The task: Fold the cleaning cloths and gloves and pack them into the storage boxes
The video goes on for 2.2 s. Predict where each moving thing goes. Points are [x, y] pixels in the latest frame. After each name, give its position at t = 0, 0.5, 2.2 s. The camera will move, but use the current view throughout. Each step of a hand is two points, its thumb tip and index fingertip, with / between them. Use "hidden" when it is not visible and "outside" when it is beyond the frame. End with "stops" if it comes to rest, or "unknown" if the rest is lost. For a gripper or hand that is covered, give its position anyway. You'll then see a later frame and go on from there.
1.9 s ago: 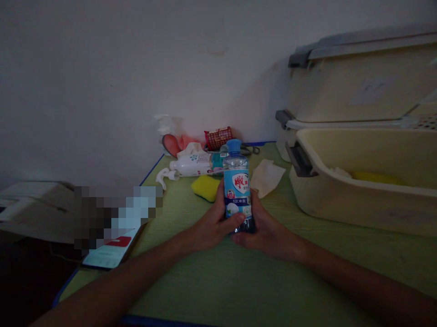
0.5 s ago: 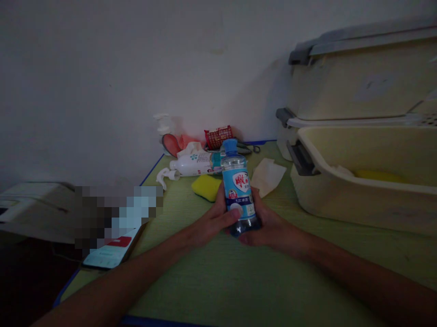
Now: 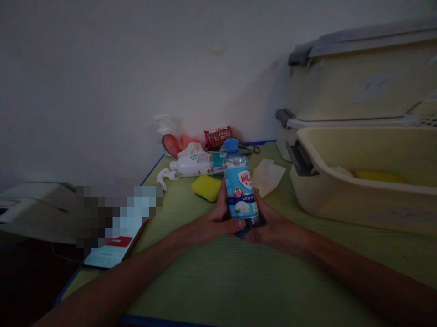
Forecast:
left hand: [247, 220]/[232, 171] [246, 218]/[232, 171] [231, 163]/[240, 175]
right hand: [246, 240]/[235, 191] [239, 238]/[236, 193] [246, 237]/[233, 178]

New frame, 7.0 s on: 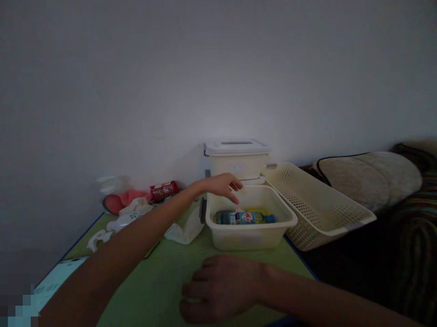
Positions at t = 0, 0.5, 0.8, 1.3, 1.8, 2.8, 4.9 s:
white box lid with grey handle: [237, 144] [237, 144] [238, 144] [238, 144] [246, 140] [250, 198] [248, 205]
right hand: [194, 302]/[186, 303] [280, 151]/[269, 138] [275, 159]/[266, 146] [269, 157]/[266, 147] [287, 161]/[283, 136] [298, 240]/[302, 207] [277, 199]/[273, 196]

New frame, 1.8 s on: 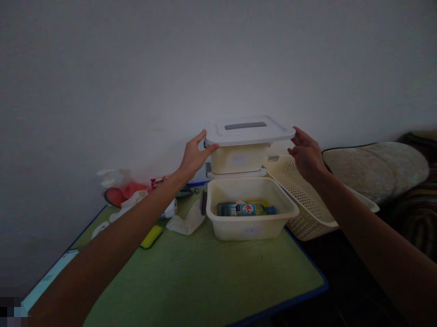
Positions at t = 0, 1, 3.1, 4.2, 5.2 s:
white box lid with grey handle: [247, 130] [251, 190] [249, 197] stops
left hand: [217, 145]/[208, 129] [215, 216]/[205, 187] [211, 192]/[209, 192] unknown
right hand: [290, 151]/[287, 126] [299, 231]/[305, 198] [279, 190]/[275, 187] [278, 190]/[278, 179] [276, 191]/[272, 175]

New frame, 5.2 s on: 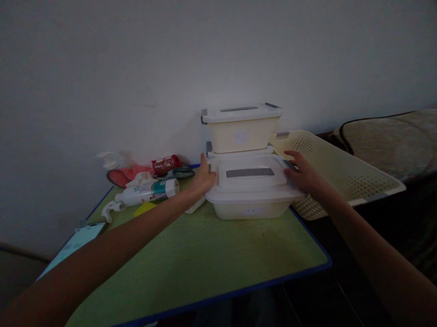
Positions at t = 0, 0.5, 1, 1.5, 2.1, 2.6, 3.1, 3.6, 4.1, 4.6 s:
cream lidded storage box: [240, 153] [240, 153] [240, 153] [240, 153] [240, 155] [241, 151] [244, 142] [255, 126] [260, 159] [263, 171]
cream lidded storage box: [241, 130] [241, 130] [241, 130] [241, 130] [241, 130] [242, 123] [245, 100] [265, 33] [271, 68] [276, 69]
left hand: [217, 172]/[202, 150] [215, 171]/[199, 155] [215, 172]/[201, 158] [218, 161]/[210, 155] [218, 162]/[212, 145] [218, 160]/[214, 141] [217, 143]/[216, 123] [207, 111]/[216, 93] [210, 148]/[216, 122] [207, 158]/[215, 127]

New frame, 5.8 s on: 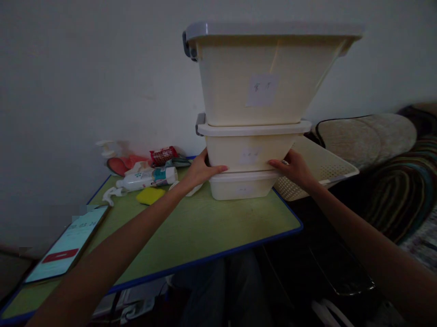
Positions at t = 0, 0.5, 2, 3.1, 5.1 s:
white box lid with grey handle: [244, 176] [241, 169] [235, 147] [232, 145] [232, 145]
cream storage box with grey latches: [243, 186] [240, 179] [232, 153] [230, 149] [230, 149]
cream lidded storage box: [251, 149] [245, 143] [235, 124] [232, 123] [232, 123]
cream lidded storage box: [264, 77] [255, 77] [242, 77] [242, 77] [238, 85]
left hand: [227, 166]/[218, 149] [225, 159]/[217, 144] [223, 139]/[216, 129] [223, 139]/[216, 129] [222, 99]/[218, 86]
right hand: [267, 160]/[269, 151] [261, 153]/[262, 145] [249, 132]/[250, 128] [249, 132]/[249, 126] [253, 98]/[255, 95]

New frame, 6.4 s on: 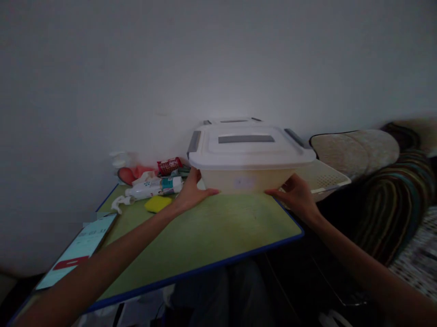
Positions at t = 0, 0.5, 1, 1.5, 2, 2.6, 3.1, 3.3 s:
cream lidded storage box: [247, 163] [240, 192] stops
left hand: [219, 189]/[207, 167] [218, 215]/[208, 196] [216, 218]/[207, 197] [216, 218]/[206, 197] [216, 218]/[207, 194] [196, 178]/[194, 172] [208, 174]/[205, 163] [206, 174]/[205, 163]
right hand: [265, 190]/[271, 172] [257, 214]/[263, 199] [254, 216]/[260, 204] [253, 215]/[259, 204] [254, 215]/[259, 204] [273, 172]/[264, 169] [258, 168]/[251, 161] [259, 168]/[255, 163]

